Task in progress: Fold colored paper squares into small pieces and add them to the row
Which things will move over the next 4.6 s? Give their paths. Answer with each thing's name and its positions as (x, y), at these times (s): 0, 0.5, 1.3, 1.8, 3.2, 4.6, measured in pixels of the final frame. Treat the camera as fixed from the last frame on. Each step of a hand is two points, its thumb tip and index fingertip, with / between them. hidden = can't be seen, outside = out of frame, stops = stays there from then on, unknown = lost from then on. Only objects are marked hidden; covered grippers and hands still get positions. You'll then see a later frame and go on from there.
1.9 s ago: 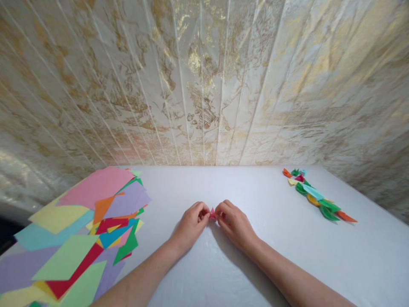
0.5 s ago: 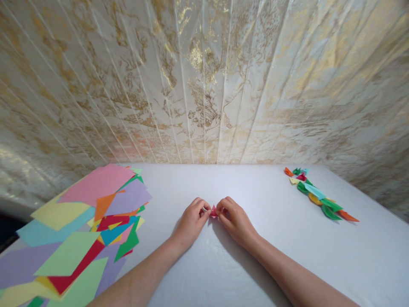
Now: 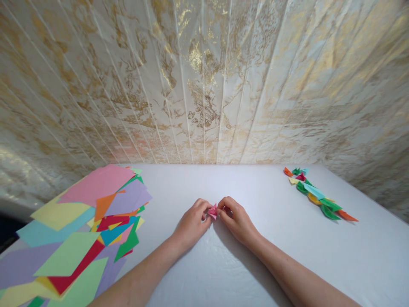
left hand: (211, 216)/(215, 213) (212, 214)/(213, 218) (213, 216)/(212, 222) (214, 214)/(211, 223) (215, 211)/(218, 219) (214, 212)/(217, 221)

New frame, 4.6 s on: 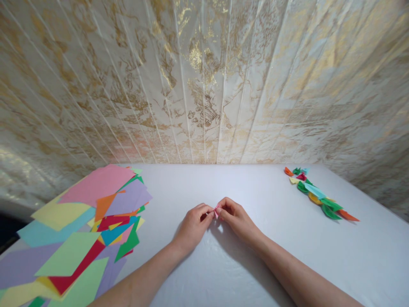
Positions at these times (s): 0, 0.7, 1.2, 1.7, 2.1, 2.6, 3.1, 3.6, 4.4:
left hand: (215, 212)/(217, 221) (214, 213)/(217, 221) (214, 209)/(217, 218) (214, 209)/(215, 217) (215, 211)/(214, 216) (214, 210)/(216, 211) (214, 209)/(215, 209) (213, 210)/(216, 209) (213, 210)/(216, 213)

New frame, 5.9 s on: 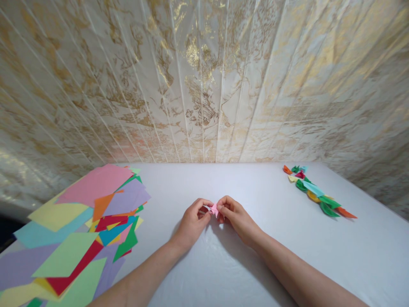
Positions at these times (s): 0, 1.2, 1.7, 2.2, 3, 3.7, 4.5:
left hand: (212, 212)/(216, 209) (210, 212)/(212, 209) (206, 215)/(210, 210) (204, 217)/(211, 214) (207, 216)/(212, 217) (207, 214)/(211, 216) (206, 212)/(208, 214)
right hand: (216, 205)/(218, 209) (221, 211)/(219, 214) (222, 214)/(217, 215) (220, 214)/(214, 212) (219, 215)/(215, 219) (224, 215)/(221, 217) (224, 211)/(221, 213)

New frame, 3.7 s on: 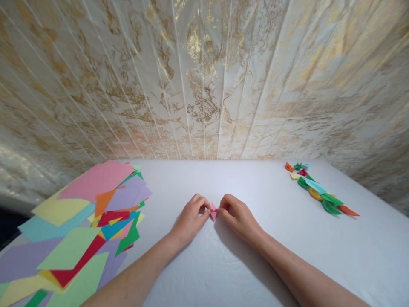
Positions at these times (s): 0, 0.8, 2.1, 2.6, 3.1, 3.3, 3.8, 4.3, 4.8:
small pink origami piece: (214, 211) (213, 210) (214, 212) (222, 199) (317, 166) (326, 170) (314, 170) stops
right hand: (225, 211)/(222, 213) (225, 208)/(222, 209) (220, 209)/(217, 210) (228, 200)/(226, 202) (320, 167)/(317, 169) (331, 171)/(328, 173) (318, 171)/(316, 172) (325, 174)/(319, 176) (271, 183)/(265, 183)

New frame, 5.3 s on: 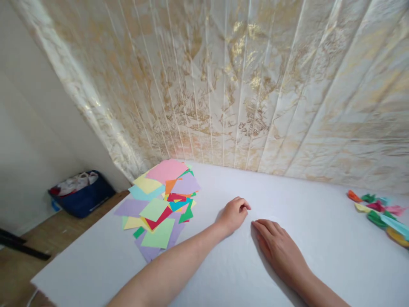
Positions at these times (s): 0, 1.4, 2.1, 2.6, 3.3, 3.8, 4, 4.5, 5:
lavender paper square: hidden hidden (212, 203) (256, 208) (257, 212) (260, 209) (263, 205) (272, 201) (269, 201)
light green paper square: (154, 210) (160, 205) hidden hidden (260, 198) (265, 222) (263, 220) (245, 198) (190, 190)
left hand: (243, 210)/(251, 211) (157, 214)/(157, 211) (217, 199)/(213, 209) (259, 205)/(259, 207) (258, 207)/(260, 208) (260, 210)/(259, 210) (259, 208)/(259, 214) (240, 198)/(243, 198) (181, 195)/(186, 188)
right hand: (259, 234)/(252, 225) (264, 236)/(254, 229) (264, 231)/(254, 224) (267, 211)/(260, 194) (267, 214)/(260, 203) (271, 209)/(269, 211) (275, 205)/(274, 208) (282, 202)/(280, 203) (277, 203)/(274, 200)

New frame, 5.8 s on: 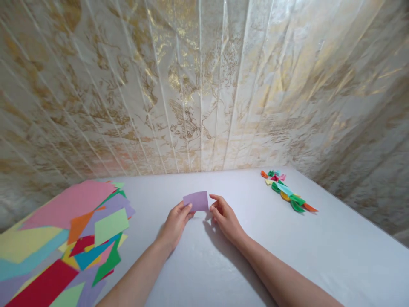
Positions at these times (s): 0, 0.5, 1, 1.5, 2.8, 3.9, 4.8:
lavender paper square: (196, 202) (201, 203) (198, 206) (203, 208) stops
left hand: (194, 203)/(196, 201) (189, 201)/(190, 194) (196, 204)/(200, 204) (199, 204)/(205, 208) (203, 208)/(205, 211) (202, 206)/(205, 211) (206, 214)/(203, 218)
right hand: (211, 206)/(209, 197) (213, 214)/(202, 204) (208, 213)/(201, 211) (208, 207)/(211, 215) (208, 209)/(212, 215) (208, 207)/(209, 207) (208, 208)/(213, 215)

